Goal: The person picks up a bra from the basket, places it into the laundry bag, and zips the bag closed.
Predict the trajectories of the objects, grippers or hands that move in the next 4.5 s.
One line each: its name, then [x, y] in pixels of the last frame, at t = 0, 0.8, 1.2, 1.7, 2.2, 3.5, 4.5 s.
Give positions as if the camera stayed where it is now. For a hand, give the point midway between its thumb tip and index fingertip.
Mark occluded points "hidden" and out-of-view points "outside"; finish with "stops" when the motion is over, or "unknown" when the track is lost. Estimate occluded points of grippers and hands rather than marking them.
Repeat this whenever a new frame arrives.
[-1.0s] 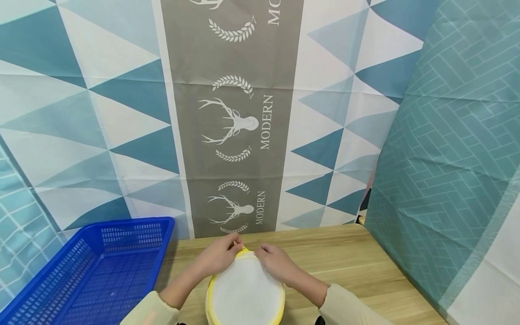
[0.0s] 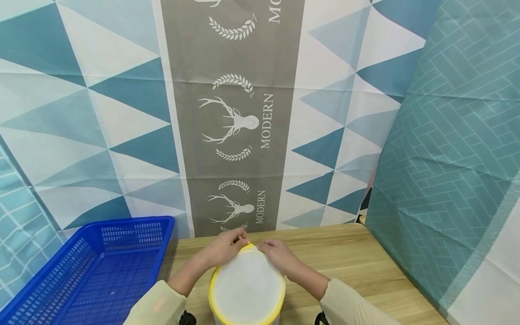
left hand: [243, 245] [243, 245] [242, 246] [238, 246] [240, 246] [237, 248] [224, 245]
right hand: [251, 251] [248, 250] [249, 251] [251, 252] [247, 250] [248, 252] [260, 262]

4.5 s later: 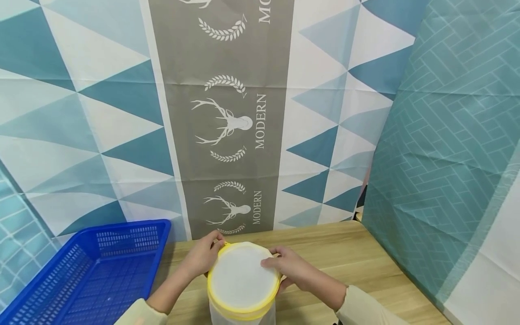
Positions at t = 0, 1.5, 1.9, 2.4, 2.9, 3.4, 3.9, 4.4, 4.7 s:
right hand: [256, 263] [254, 244] [240, 242] [235, 249] stops

